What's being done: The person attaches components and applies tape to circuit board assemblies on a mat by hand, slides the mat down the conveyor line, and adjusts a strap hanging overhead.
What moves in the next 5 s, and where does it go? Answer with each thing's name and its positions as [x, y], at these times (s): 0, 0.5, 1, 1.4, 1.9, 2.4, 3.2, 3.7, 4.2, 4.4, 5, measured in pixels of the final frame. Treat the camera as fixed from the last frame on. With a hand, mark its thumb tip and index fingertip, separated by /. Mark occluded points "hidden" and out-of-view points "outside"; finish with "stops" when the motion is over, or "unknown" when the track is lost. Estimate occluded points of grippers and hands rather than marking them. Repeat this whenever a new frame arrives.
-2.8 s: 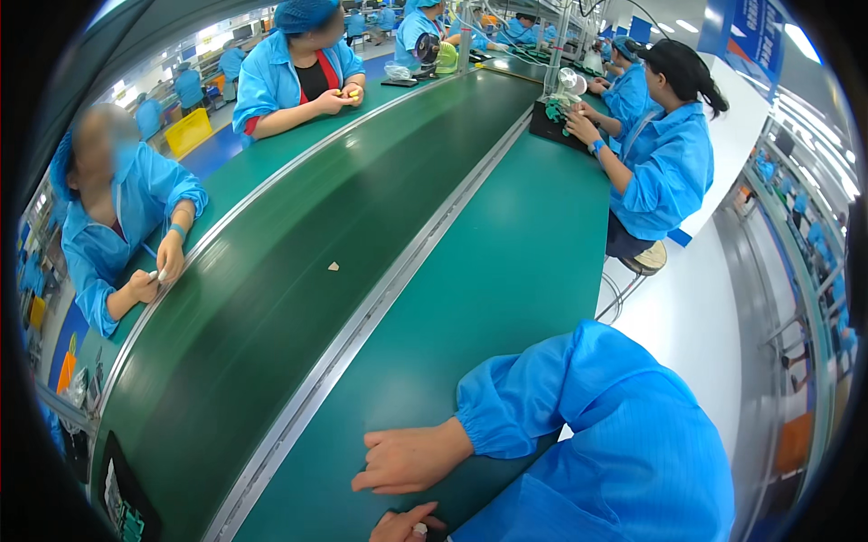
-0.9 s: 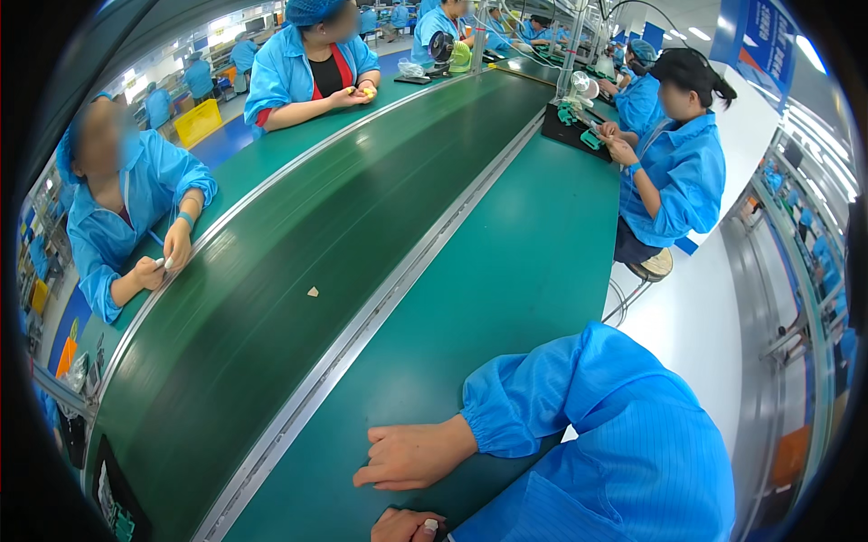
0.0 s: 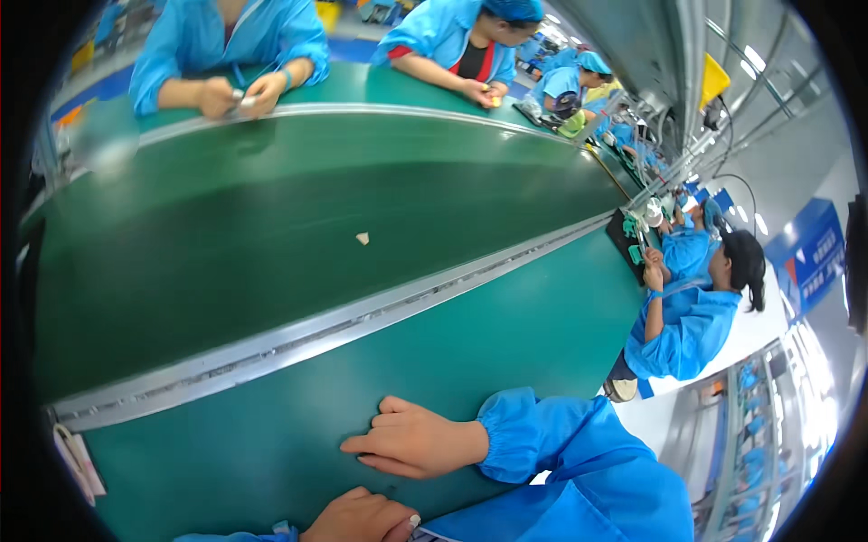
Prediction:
right hand: [369, 461]/[348, 449] [377, 456]/[357, 442] [363, 451]/[345, 437] [358, 456]/[341, 439] [359, 454]/[335, 436] [357, 453]/[339, 433] stops

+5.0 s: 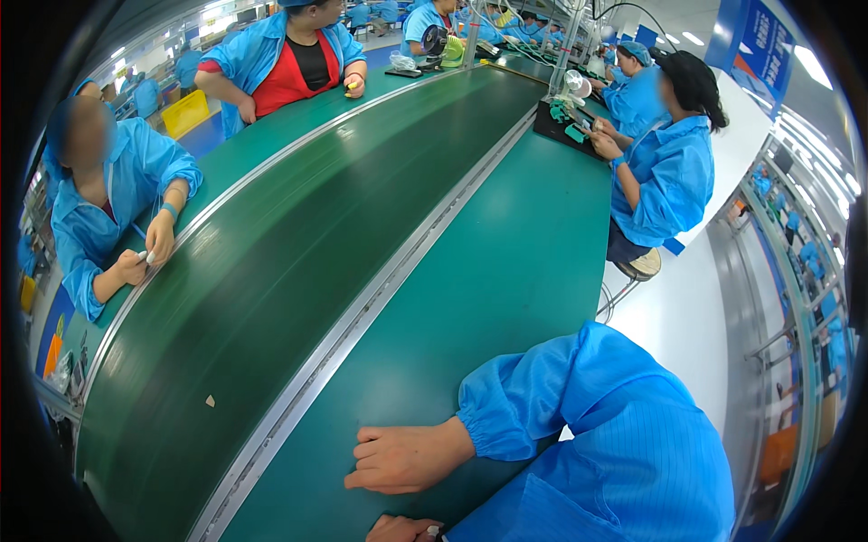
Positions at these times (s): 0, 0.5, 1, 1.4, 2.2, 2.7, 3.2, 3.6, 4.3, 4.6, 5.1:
black tweezers with silver tips: hidden hidden hidden [358, 489] [405, 490] [394, 489] [373, 488] [385, 493] hidden hidden hidden
left hand: [435, 531]/[437, 525] [433, 528]/[438, 519] [428, 526]/[436, 520] [380, 512]/[385, 515] [404, 516]/[396, 521] [398, 511]/[390, 519] [371, 498]/[373, 507] [357, 499]/[360, 498] [421, 519]/[415, 520] [418, 522]/[411, 522] [411, 518]/[401, 524]
right hand: [376, 487]/[353, 482] [377, 486]/[354, 482] [379, 485]/[356, 484] [379, 502]/[374, 500] [402, 518]/[410, 505] [390, 513]/[398, 504] [358, 502]/[364, 493] [368, 510]/[372, 498] [419, 518]/[421, 511] [420, 520]/[423, 509] [407, 519]/[409, 507]

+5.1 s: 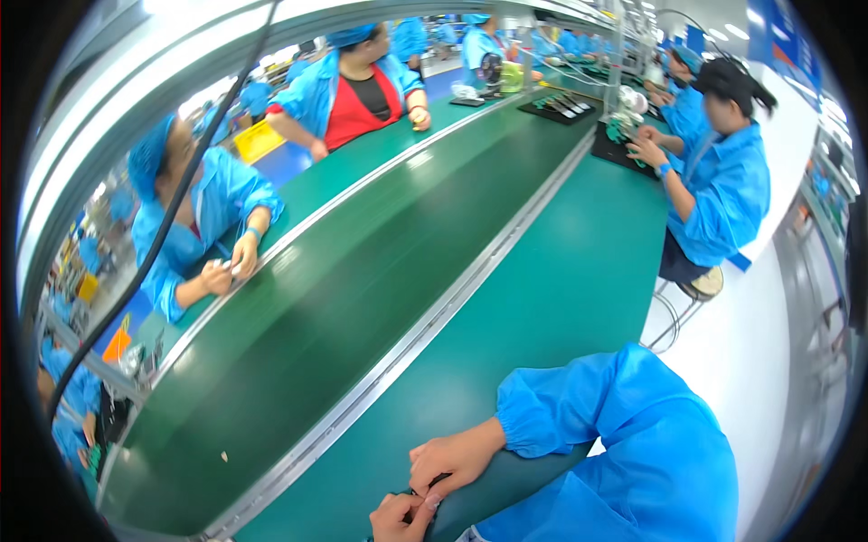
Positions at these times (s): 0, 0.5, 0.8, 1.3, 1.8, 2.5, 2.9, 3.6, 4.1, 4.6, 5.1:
black tweezers with silver tips: hidden hidden hidden [426, 491] [422, 487] [417, 489] [420, 489] [416, 469] [418, 474] [431, 476] [430, 477]
right hand: [434, 503]/[439, 495] [426, 504]/[431, 495] [445, 509]/[447, 500] [439, 498]/[444, 494] [426, 492]/[433, 491] [424, 502]/[432, 497] [426, 501]/[431, 495] [408, 472]/[420, 473] [419, 480]/[427, 481] stops

